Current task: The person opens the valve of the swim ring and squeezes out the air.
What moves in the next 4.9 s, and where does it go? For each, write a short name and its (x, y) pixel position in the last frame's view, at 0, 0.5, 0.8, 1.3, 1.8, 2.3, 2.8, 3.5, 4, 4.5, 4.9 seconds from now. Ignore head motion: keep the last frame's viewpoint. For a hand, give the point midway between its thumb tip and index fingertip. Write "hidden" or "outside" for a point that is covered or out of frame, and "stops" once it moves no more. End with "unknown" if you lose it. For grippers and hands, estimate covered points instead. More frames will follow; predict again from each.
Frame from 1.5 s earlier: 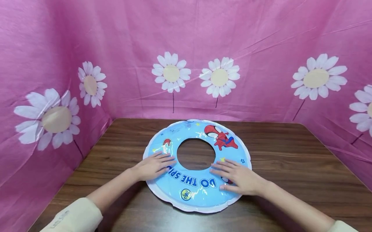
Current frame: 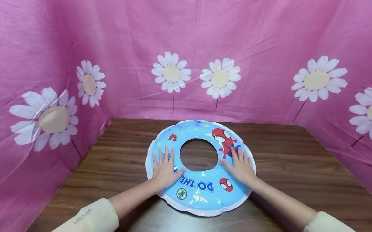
left hand: (183, 158) (175, 141) stops
right hand: (232, 154) (229, 140) (227, 139) (226, 141) (226, 142) (226, 141) (226, 144) (223, 137) unknown

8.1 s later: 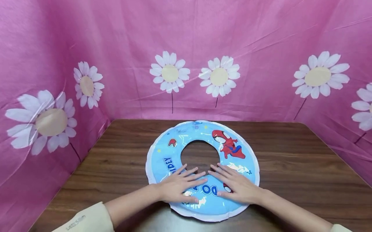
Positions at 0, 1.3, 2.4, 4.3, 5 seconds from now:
left hand: (207, 193) (191, 165) (182, 142) (177, 137) (192, 133)
right hand: (217, 185) (229, 161) unknown

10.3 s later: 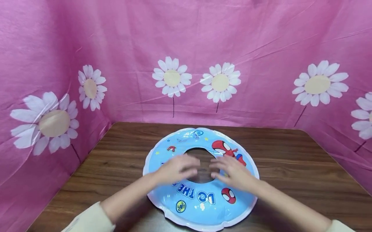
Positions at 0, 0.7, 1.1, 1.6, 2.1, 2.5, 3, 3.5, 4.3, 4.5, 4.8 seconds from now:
left hand: (202, 167) (201, 210) (200, 209) unknown
right hand: (215, 172) (209, 197) (214, 189) (231, 168) (236, 156) unknown

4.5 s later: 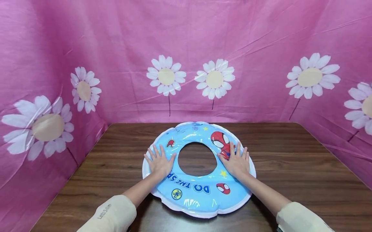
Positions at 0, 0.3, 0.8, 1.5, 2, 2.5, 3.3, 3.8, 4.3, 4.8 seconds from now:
left hand: (170, 150) (171, 153) (170, 154) (181, 139) unknown

